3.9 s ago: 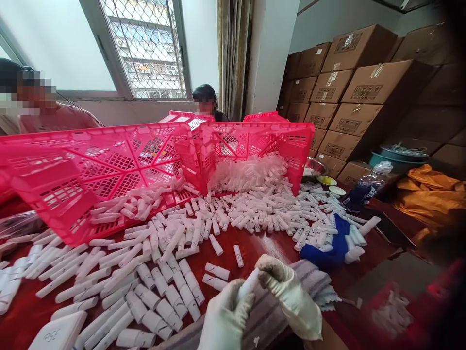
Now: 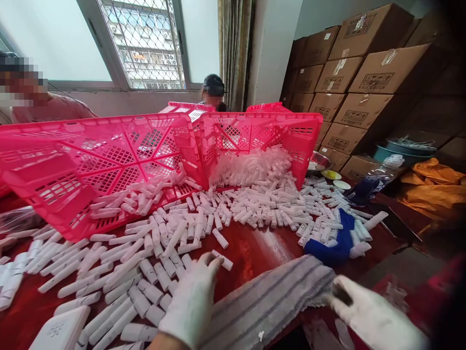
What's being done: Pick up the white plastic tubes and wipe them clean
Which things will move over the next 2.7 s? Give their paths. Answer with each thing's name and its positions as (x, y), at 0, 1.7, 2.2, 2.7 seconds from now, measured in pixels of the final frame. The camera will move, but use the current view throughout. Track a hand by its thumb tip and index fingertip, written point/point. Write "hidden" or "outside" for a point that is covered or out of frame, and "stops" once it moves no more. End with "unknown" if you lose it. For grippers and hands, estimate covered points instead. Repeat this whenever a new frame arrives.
white plastic tube: (223, 260) (226, 276) (250, 287) (245, 288)
left hand: (217, 280)/(232, 266) (223, 280)/(227, 264) (252, 292)/(250, 278) (248, 288)/(247, 275)
right hand: (310, 276)/(316, 281) (248, 218)/(241, 209) (263, 257)/(272, 243) (262, 265)/(264, 265)

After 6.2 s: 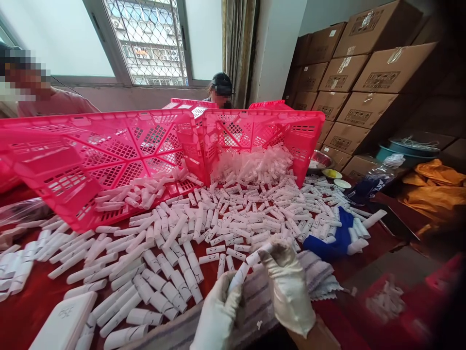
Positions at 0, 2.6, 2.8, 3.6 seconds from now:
white plastic tube: hidden (170, 234) (158, 223) (235, 260)
white plastic tube cap: hidden hidden (236, 239) (247, 245)
left hand: (244, 280)/(242, 275) (179, 233)/(179, 226) (172, 227)/(173, 218) (229, 276)/(226, 260)

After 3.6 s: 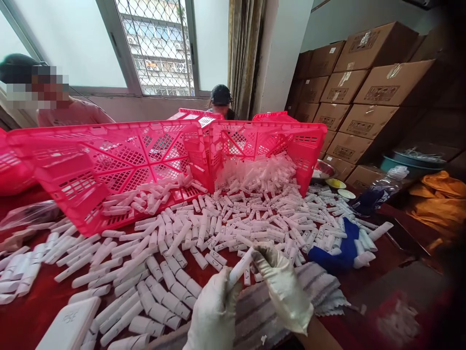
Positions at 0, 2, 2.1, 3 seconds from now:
left hand: (233, 285)/(230, 268) (208, 305)/(223, 290) (202, 286)/(211, 281) (238, 279)/(234, 265)

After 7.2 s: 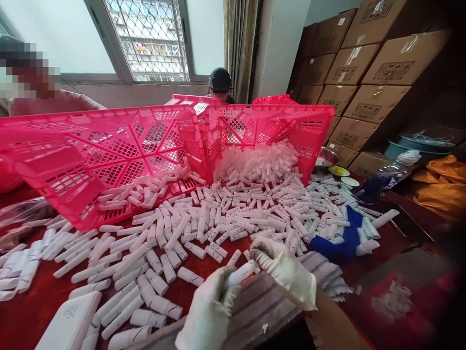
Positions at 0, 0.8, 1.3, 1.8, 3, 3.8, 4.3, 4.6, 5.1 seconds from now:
white plastic tube: (240, 275) (247, 288) (242, 274) hidden hidden hidden hidden hidden hidden
white plastic tube: (168, 308) (168, 308) (168, 308) hidden (215, 267) (248, 282) (247, 276) (280, 302) hidden
white plastic tube: (190, 277) (190, 277) (190, 277) (190, 277) (190, 277) (190, 277) (190, 277) (190, 277) (208, 276)
left hand: (237, 284)/(236, 271) (244, 291)/(252, 314) (252, 281)/(249, 269) (174, 303)/(188, 285) (216, 270)/(214, 259) (246, 282)/(244, 275) (242, 284)/(242, 270) (237, 303)/(237, 282) (212, 275)/(215, 270)
right hand: (245, 249)/(249, 261) (255, 265)/(256, 266) (255, 266)/(249, 269) (289, 276)/(289, 282) (249, 259)/(245, 253) (259, 256)/(247, 252) (251, 256)/(257, 272) (271, 277)/(273, 284) (236, 253)/(229, 257)

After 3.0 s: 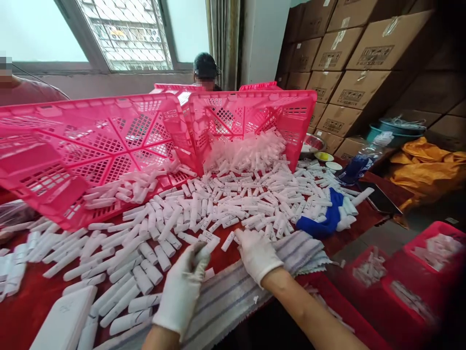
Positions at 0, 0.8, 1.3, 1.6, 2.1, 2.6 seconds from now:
white plastic tube: (207, 250) (237, 259) (235, 254) (266, 273) hidden hidden
white plastic tube: (205, 276) (205, 276) (205, 276) (205, 276) (201, 260) (222, 252)
left hand: (209, 254)/(207, 245) (237, 262)/(236, 256) (234, 264)/(233, 251) (230, 281)/(230, 263) (206, 260)/(210, 255) (233, 266)/(232, 262)
right hand: (241, 243)/(237, 237) (248, 236)/(237, 235) (241, 237)/(247, 251) (260, 255)/(262, 261) (228, 238)/(222, 242) (230, 234)/(237, 232)

